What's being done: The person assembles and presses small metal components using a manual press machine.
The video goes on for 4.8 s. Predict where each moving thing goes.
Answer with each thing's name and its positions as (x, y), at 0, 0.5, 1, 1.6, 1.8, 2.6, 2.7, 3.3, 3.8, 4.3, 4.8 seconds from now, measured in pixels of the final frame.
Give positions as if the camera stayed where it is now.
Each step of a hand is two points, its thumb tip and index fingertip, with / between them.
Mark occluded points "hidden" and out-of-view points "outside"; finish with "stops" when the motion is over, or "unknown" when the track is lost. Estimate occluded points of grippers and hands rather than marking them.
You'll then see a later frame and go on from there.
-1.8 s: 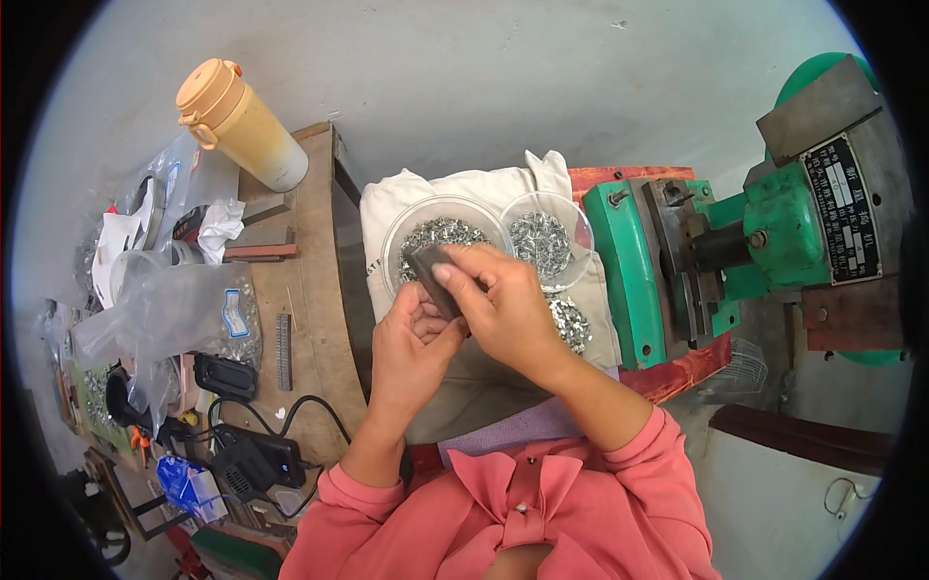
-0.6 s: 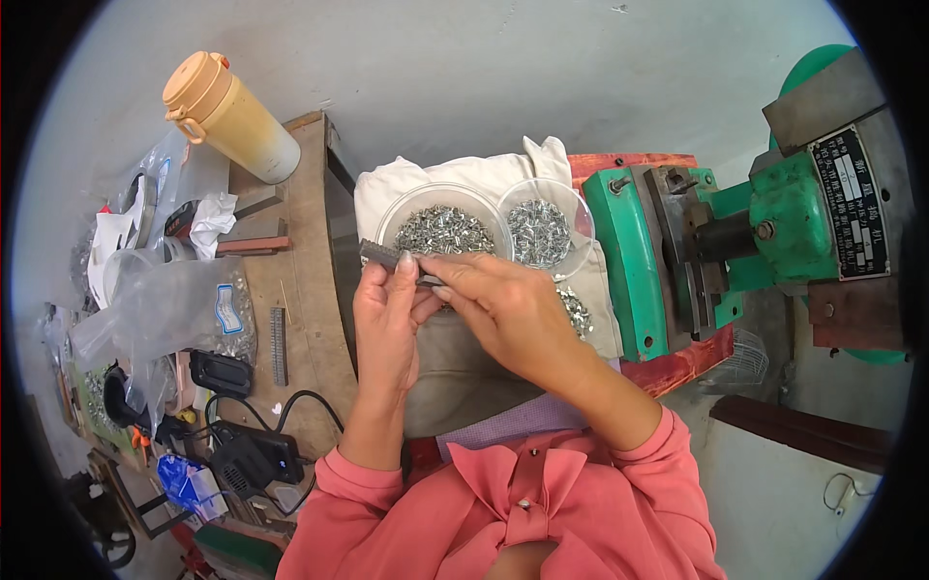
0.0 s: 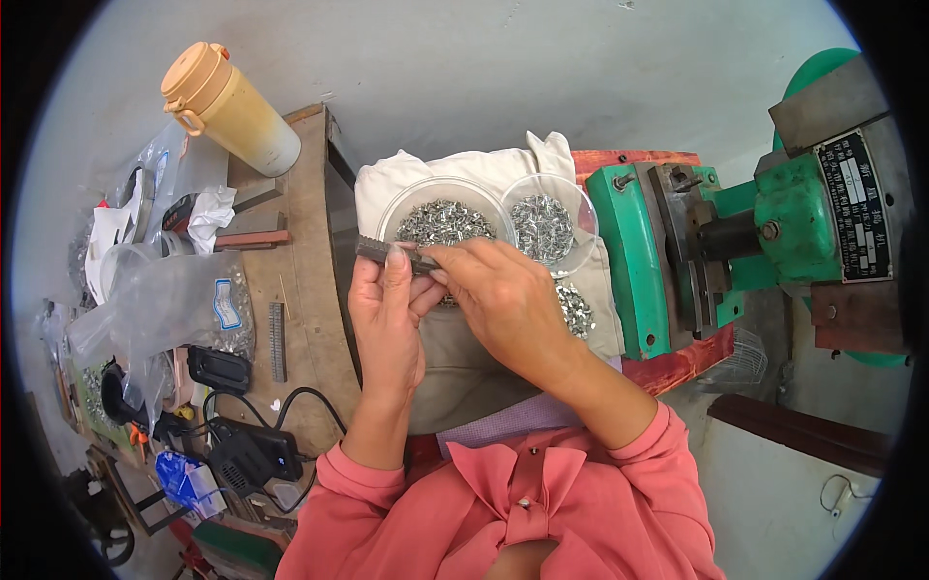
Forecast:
perforated metal jig bar: (408, 258) (399, 258) (400, 262) (407, 266) (403, 264) (398, 267) (400, 268) (419, 291) (520, 410) (517, 403) (519, 397)
flat dark metal plate: (422, 260) (418, 255) (411, 262) (438, 232) (439, 233) (474, 253) (461, 228) (527, 297) (631, 392) (611, 382) (635, 367)
left hand: (391, 254)/(405, 241) (383, 253)/(395, 242) (369, 252)/(395, 250) (379, 253)/(402, 251) (368, 250)/(393, 249) (358, 249)/(390, 244) (360, 250)/(392, 245) (386, 261)/(416, 239) (546, 421)/(533, 395) (518, 415)/(521, 401) (495, 416)/(492, 391)
right hand: (452, 283)/(434, 248) (442, 277)/(425, 245) (442, 287)/(420, 255) (446, 242)/(444, 228) (447, 237)/(451, 236) (456, 232)/(457, 243) (462, 232)/(479, 240) (528, 309)/(519, 307) (617, 389)/(624, 371) (625, 380)/(631, 371) (556, 375)/(554, 368)

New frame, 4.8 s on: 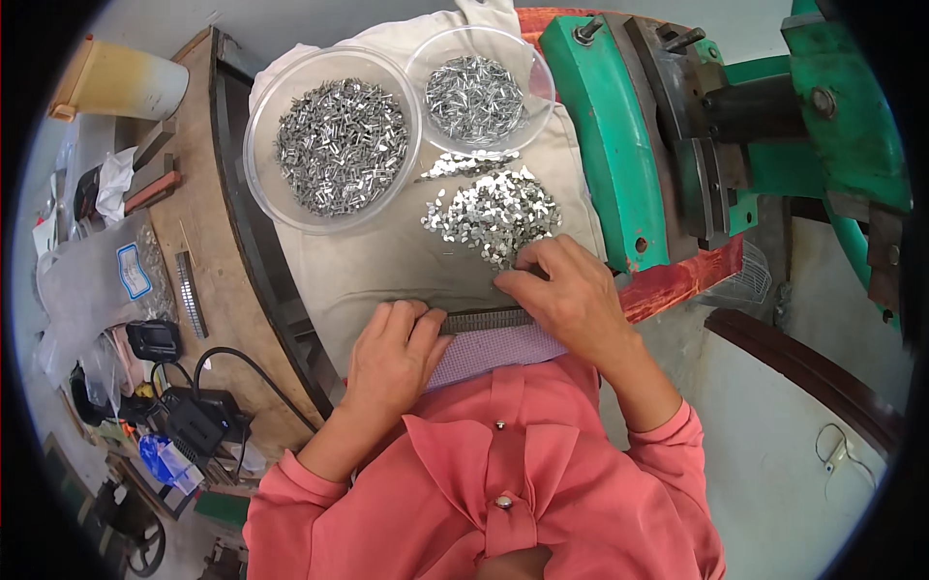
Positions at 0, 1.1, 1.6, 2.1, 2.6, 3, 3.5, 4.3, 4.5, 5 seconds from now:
perforated metal jig bar: (472, 320) (480, 330) (491, 325) (501, 322) (489, 346) (422, 307) (491, 288) (474, 305) stops
left hand: (445, 345)/(435, 315) (475, 347)/(468, 327) (482, 347)/(478, 325) (490, 344)/(488, 321) (466, 368)/(473, 344) (414, 336)/(398, 306) (475, 309)/(476, 284) (456, 328)/(448, 303) (466, 320)/(462, 294) (457, 276)/(462, 260)
right hand: (516, 290)/(512, 282) (510, 282)/(510, 268) (525, 273)/(524, 260) (544, 293)/(545, 280) (533, 249)/(533, 239) (543, 256)/(542, 247) (555, 311)/(556, 291) (534, 277)/(539, 269) (498, 305)/(501, 295) (511, 268)/(499, 252)

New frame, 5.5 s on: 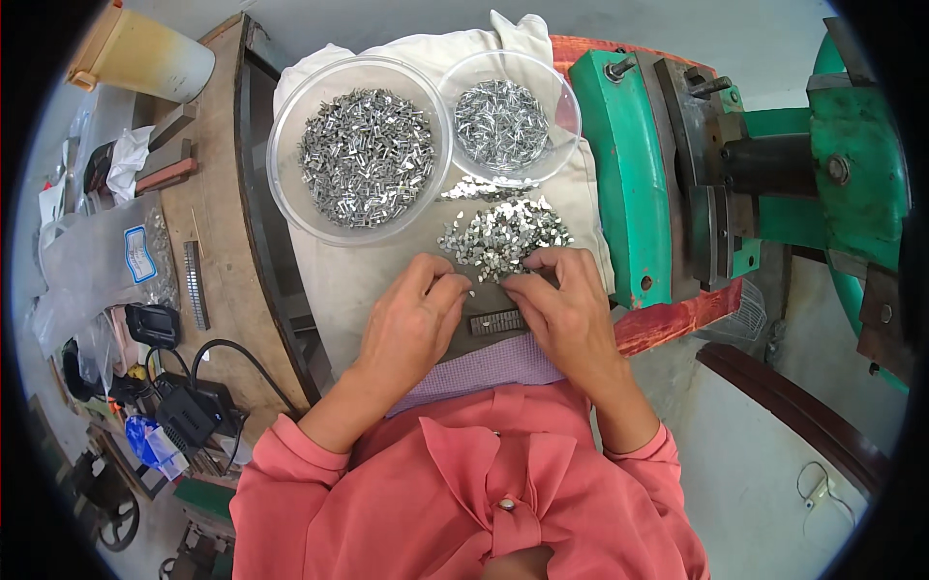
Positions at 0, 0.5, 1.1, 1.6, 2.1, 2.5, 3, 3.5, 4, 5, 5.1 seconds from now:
left hand: (456, 300)/(459, 284) (466, 299)/(459, 288) (467, 335)/(468, 323) (475, 345)/(473, 319) (464, 348)/(462, 325) (473, 345)/(475, 323) (460, 346)/(456, 322) (467, 298)/(464, 288) (447, 296)/(448, 286) (479, 338)/(479, 327) (482, 339)/(480, 321)
right hand: (518, 295)/(514, 280) (506, 288)/(505, 275) (506, 296)/(509, 285) (511, 325)/(508, 311) (501, 303)/(502, 295) (506, 311)/(499, 298) (492, 295)/(492, 284) (521, 300)/(520, 288) (503, 297)/(504, 288) (502, 286)/(504, 274) (508, 301)/(514, 287)

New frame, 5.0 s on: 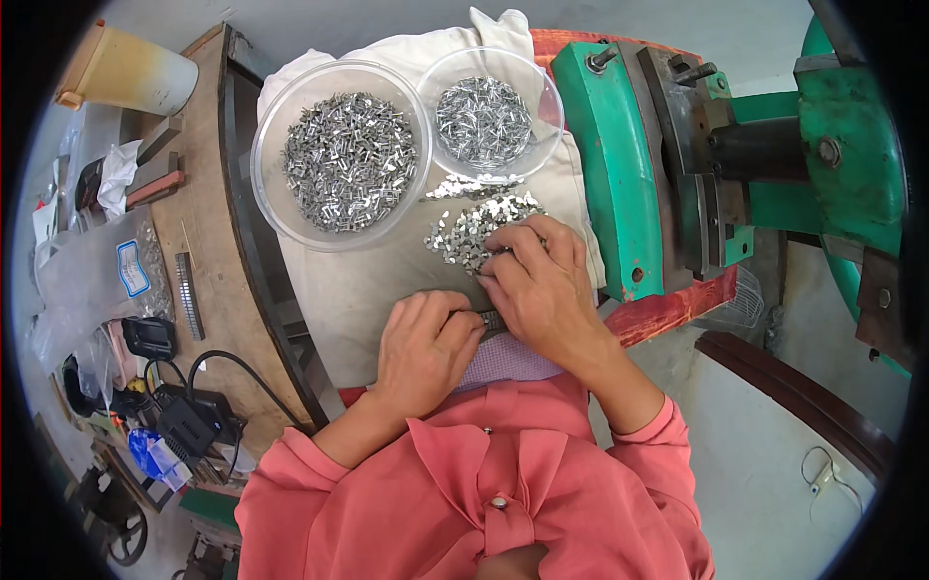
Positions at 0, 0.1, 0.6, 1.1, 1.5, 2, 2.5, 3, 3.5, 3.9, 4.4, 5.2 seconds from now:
left hand: (472, 335)/(471, 324) (475, 336)/(472, 318) (459, 345)/(456, 318) (468, 340)/(465, 326) (475, 333)/(474, 325) (465, 344)/(461, 323) (458, 338)/(456, 325) (488, 334)/(489, 316) (475, 338)/(475, 322) (476, 336)/(478, 324) (474, 344)/(473, 318) (494, 332)/(499, 319)
right hand: (493, 282)/(494, 270) (499, 298)/(505, 283) (516, 302)/(516, 289) (500, 314)/(505, 305) (527, 292)/(528, 282) (510, 332)/(506, 321) (529, 294)/(531, 283) (512, 289)/(518, 281) (518, 327)/(519, 315) (524, 319)/(520, 306) (532, 304)/(530, 291) (524, 305)/(529, 298)

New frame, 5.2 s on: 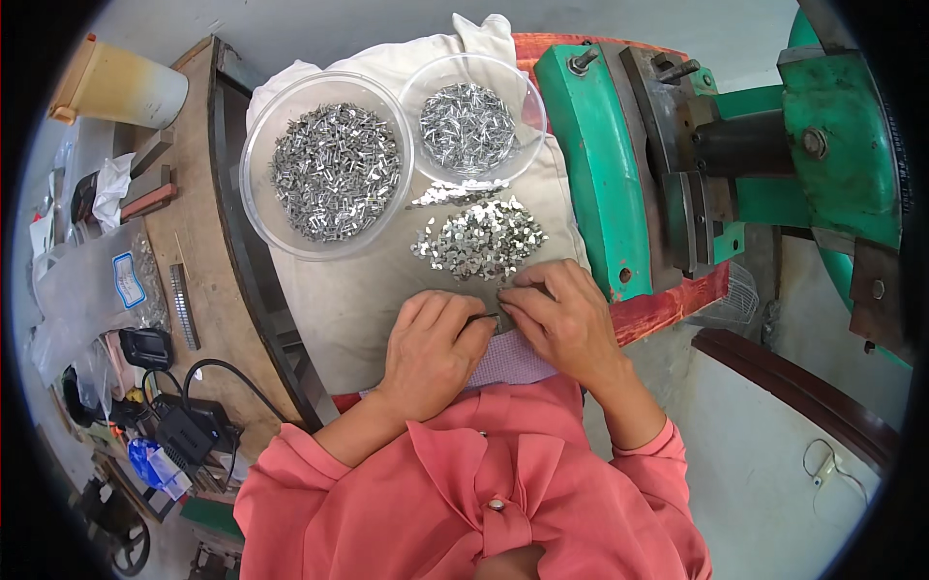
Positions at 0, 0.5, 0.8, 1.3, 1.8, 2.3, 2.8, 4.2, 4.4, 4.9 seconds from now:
perforated metal jig bar: (488, 322) (453, 335) (453, 335) (453, 335) (453, 335) (453, 335) (494, 324) (464, 335) (455, 337) (451, 337)
left hand: (483, 336)/(487, 324) (427, 301)/(426, 295) (417, 299)/(414, 291) (411, 299)/(409, 290) (425, 295)/(419, 287) (427, 301)/(421, 293) (477, 337)/(476, 329) (453, 358)/(444, 330) (433, 366)/(419, 337) (418, 369)/(443, 337)
right hand: (512, 309)/(516, 302) (512, 327)/(516, 316) (509, 336)/(506, 323) (513, 291)/(511, 281) (518, 298)/(517, 288) (515, 296)/(513, 283) (517, 315)/(514, 302) (501, 340)/(493, 326) stops

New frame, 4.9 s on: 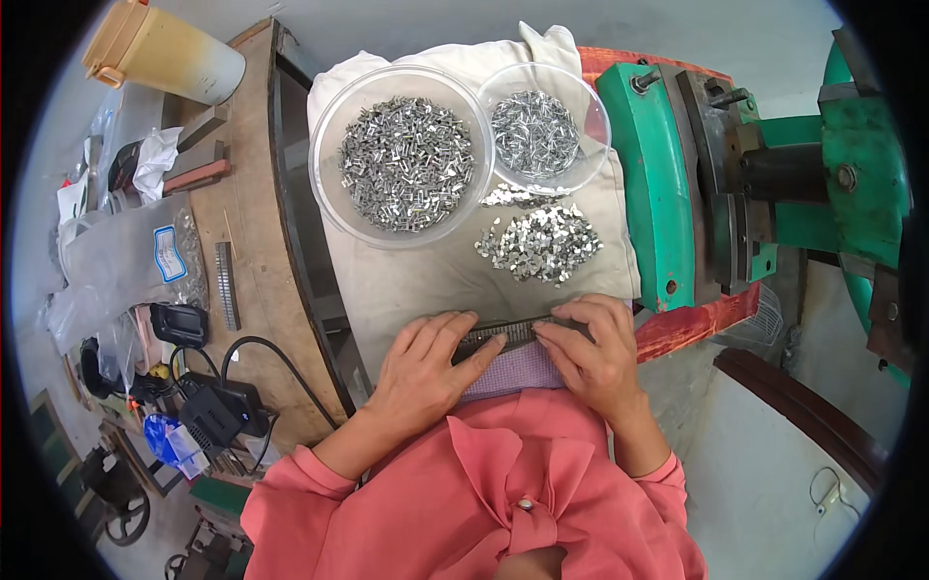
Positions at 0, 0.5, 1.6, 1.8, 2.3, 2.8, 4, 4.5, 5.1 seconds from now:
left hand: (468, 365)/(496, 336) (448, 362)/(455, 345) (470, 357)/(474, 345) (473, 358)/(477, 344) (484, 349)/(485, 333) (481, 353)/(486, 322) (451, 359)/(456, 332) stops
right hand: (546, 342)/(543, 328) (558, 340)/(558, 325) (574, 343)/(575, 334) (567, 344)/(567, 330) (557, 344)/(560, 326) (560, 349)/(554, 327) (559, 342)/(549, 323) (552, 344)/(554, 323) (551, 342)/(557, 322)

